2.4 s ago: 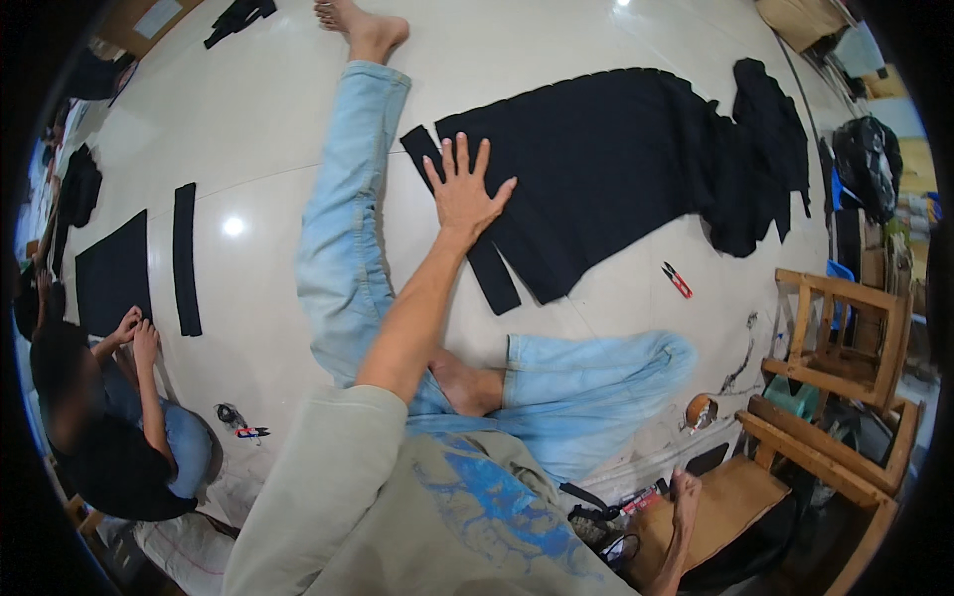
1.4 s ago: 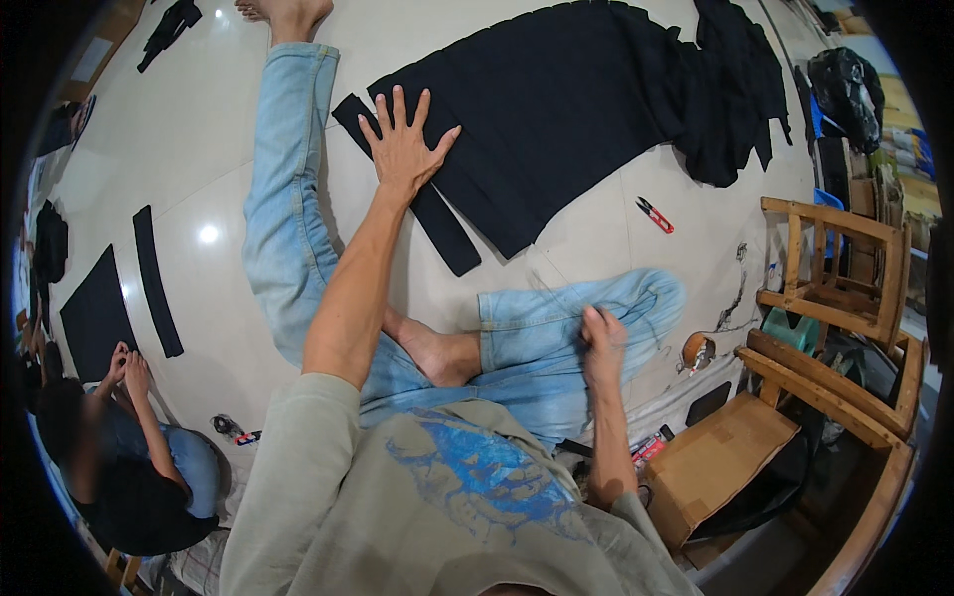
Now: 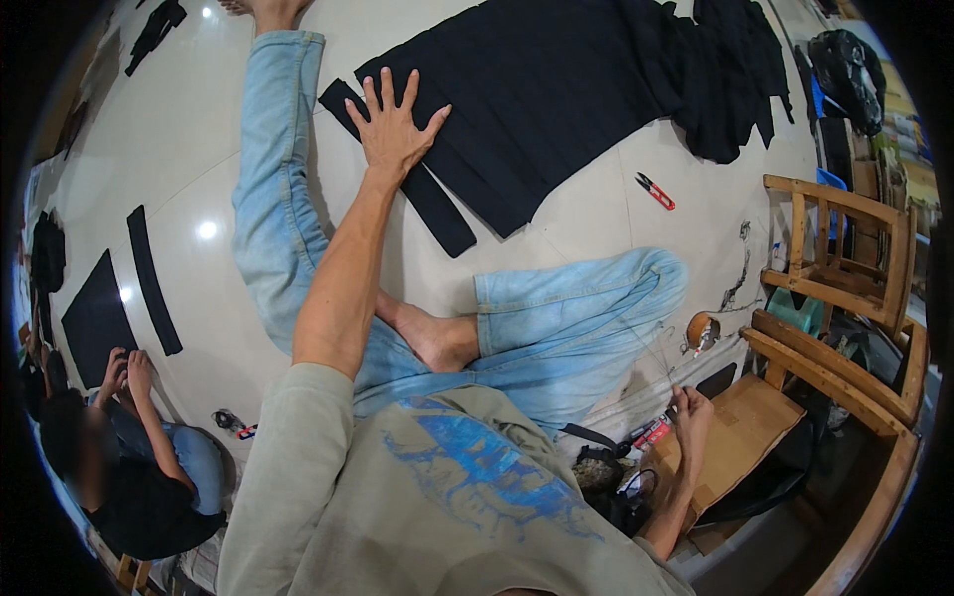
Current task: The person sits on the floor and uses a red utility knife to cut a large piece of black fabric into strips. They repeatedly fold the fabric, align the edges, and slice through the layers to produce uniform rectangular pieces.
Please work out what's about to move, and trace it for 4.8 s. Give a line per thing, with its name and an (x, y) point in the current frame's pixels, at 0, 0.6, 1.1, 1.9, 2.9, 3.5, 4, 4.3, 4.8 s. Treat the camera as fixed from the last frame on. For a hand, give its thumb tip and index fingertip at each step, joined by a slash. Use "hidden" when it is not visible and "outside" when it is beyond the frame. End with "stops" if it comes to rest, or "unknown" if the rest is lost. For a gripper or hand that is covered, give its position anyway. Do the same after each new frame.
wad of black thread: hidden (530, 250) (598, 251) (540, 237) (665, 395) (566, 240) (621, 333) (661, 397) (553, 264)
right hand: (674, 385)/(673, 399) (523, 248)/(531, 266) (645, 246)/(624, 251) (522, 248)/(544, 236) (681, 356)/(673, 371) (584, 234)/(563, 250) (649, 308)/(641, 319) (677, 360)/(668, 373) (552, 245)/(543, 260)

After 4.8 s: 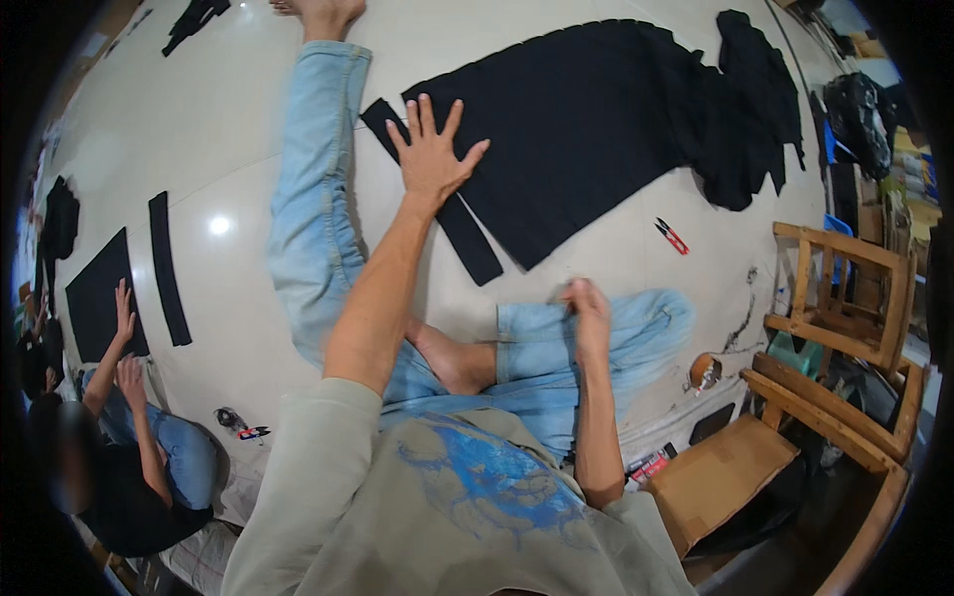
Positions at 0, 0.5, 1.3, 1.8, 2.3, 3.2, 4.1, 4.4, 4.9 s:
large black fabric: (571, 128) (571, 128) (571, 128) (571, 128) (571, 128) (568, 138) (559, 142) stops
wad of black thread: (571, 298) (606, 338) (681, 451) (576, 273) (573, 279) (568, 290) (553, 278) (565, 281) (544, 273)
right hand: (571, 280)/(561, 294) (639, 314)/(629, 341) (708, 426)/(696, 442) (562, 287)/(585, 275) (721, 377)/(716, 369) (557, 275)/(559, 285) (541, 266)/(543, 267) (553, 265)/(550, 270) (563, 258)/(557, 256)

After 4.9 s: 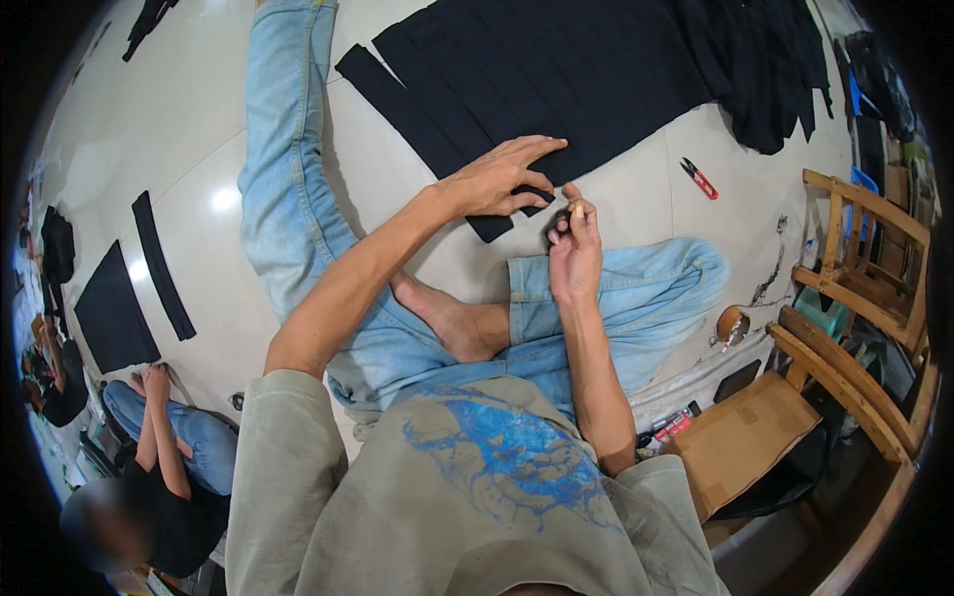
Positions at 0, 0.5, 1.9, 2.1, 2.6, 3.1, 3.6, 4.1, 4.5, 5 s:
wad of black thread: (559, 222) (660, 341) (548, 214) (565, 211) (605, 202) (587, 242) (624, 208) (573, 226) (533, 201) (691, 334)
left hand: (541, 206)/(549, 194) (541, 209)/(555, 190) (475, 72)/(432, 30) unknown
right hand: (581, 205)/(574, 203) (675, 329)/(671, 329) (534, 221)/(552, 232) (582, 256)/(590, 281) (644, 206)/(623, 207) (604, 247)/(592, 272) (678, 212)/(657, 223) (563, 218)/(562, 242) (619, 214)/(602, 236) (750, 344)/(733, 351)

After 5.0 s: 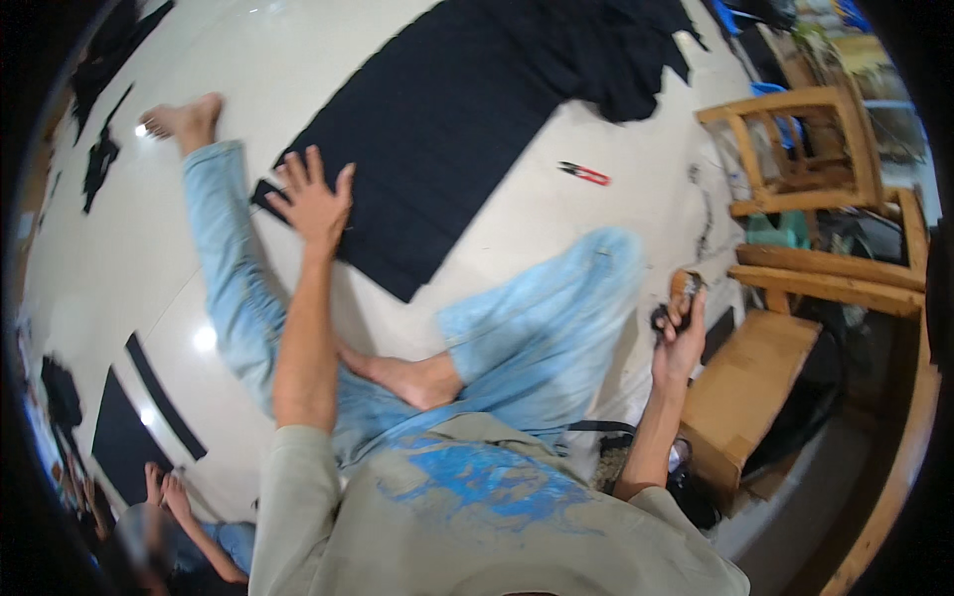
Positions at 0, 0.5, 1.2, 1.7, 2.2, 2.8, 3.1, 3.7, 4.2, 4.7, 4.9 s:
wad of black thread: (665, 317) (481, 263) (579, 246) (515, 254) (481, 258) (711, 189) stops
left hand: (348, 170)/(310, 148) (358, 170)/(317, 147) (400, 222)/(349, 192) (497, 267)/(468, 233) (479, 248)/(484, 246) (251, 311)/(267, 276) (288, 258)/(274, 234) (301, 164)/(293, 158) (293, 167)/(292, 169) (293, 153)/(294, 148) (296, 153)/(295, 152)
right hand: (694, 295)/(679, 309) (447, 273)/(464, 267) (564, 224)/(554, 246) (532, 229)/(482, 226) (528, 276)/(548, 225) (756, 222)/(774, 225) (681, 187)/(688, 174) (311, 154)/(299, 145) (310, 146)/(309, 146) stops

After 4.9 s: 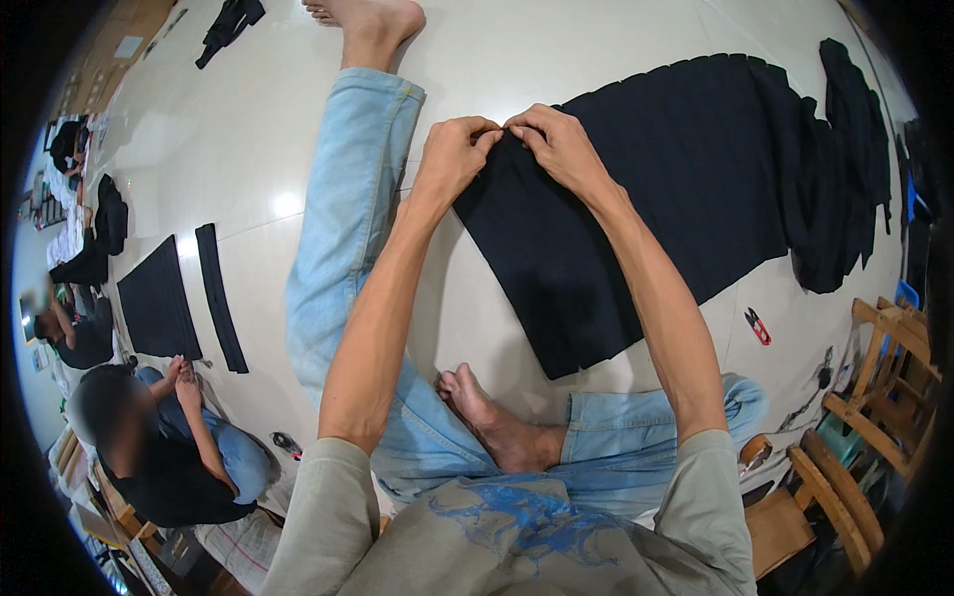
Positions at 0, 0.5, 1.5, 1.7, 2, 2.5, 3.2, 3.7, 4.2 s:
left hand: (498, 132)/(494, 126) (481, 125)/(479, 126) (485, 153)/(482, 148) (482, 156)/(481, 151) (482, 156)/(482, 152) (482, 155)/(484, 150) (488, 153)/(483, 148) (494, 141)/(490, 134) (483, 145)/(483, 140)
right hand: (519, 127)/(511, 126) (519, 127)/(512, 125) (523, 142)/(518, 132) (519, 142)/(509, 133) (512, 140)/(510, 136) (504, 122)/(509, 131) (506, 91)/(498, 101) (510, 64)/(524, 15) (515, 134)/(513, 126)

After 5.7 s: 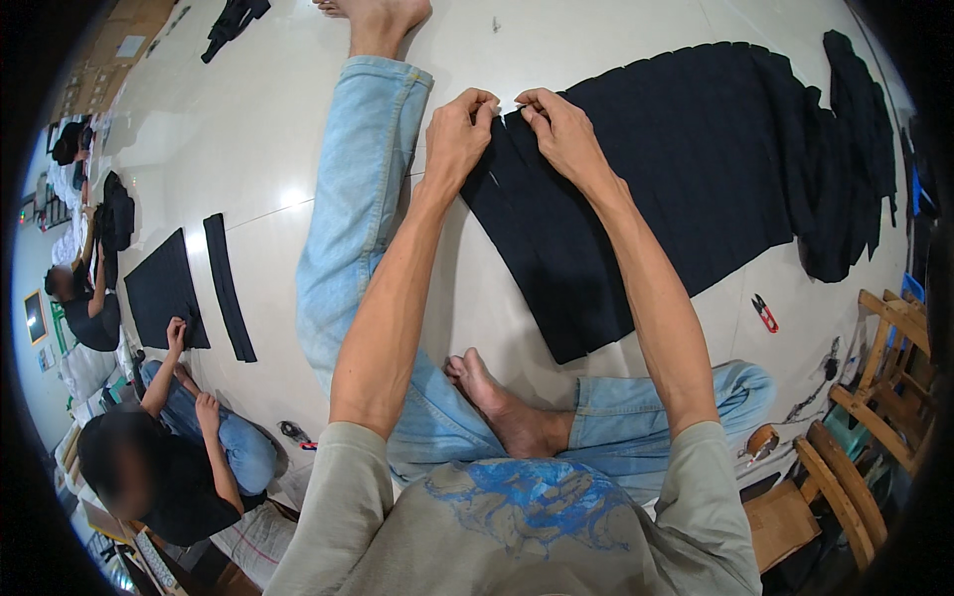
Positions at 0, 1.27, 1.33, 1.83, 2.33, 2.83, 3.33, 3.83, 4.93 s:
large black fabric: (674, 171) (674, 171) (674, 172) (672, 166) (675, 169) (675, 167) (675, 162) (661, 167) (797, 258)
long black thread strands: (501, 109) (486, 99) (484, 94) (449, 72) (442, 69) (441, 45) (436, 90) hidden (824, 321)
left hand: (495, 104)/(493, 102) (467, 85)/(465, 83) (461, 76)/(463, 73) outside outside outside outside outside (577, 403)/(587, 307)
right hand: (528, 111)/(524, 106) (522, 119)/(525, 113) (523, 117)/(526, 105) (497, 159)/(521, 95) (516, 159)/(535, 103) (539, 305)/(560, 256) (537, 317)/(555, 265) (537, 325)/(551, 274) (830, 367)/(827, 364)

